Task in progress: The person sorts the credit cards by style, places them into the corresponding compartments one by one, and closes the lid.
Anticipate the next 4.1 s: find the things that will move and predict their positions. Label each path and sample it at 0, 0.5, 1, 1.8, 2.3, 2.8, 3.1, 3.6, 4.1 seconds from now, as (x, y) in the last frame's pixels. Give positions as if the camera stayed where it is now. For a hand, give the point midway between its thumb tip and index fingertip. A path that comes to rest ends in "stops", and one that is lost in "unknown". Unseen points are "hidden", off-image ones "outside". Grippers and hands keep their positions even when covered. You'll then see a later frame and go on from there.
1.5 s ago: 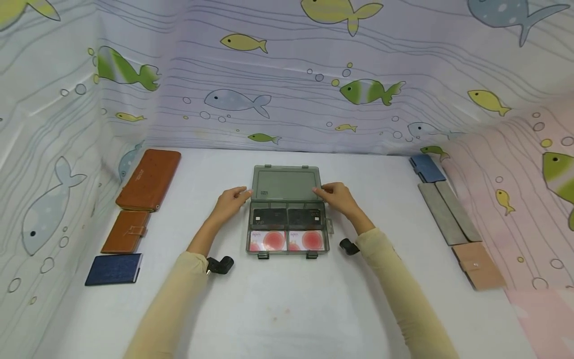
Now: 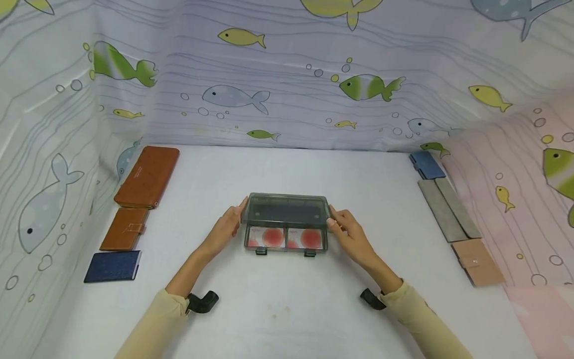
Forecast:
left hand: (239, 203) (245, 221) (252, 235) (256, 242) stops
right hand: (323, 214) (318, 232) (309, 240) (310, 248) (309, 248) (311, 246) (311, 242) stops

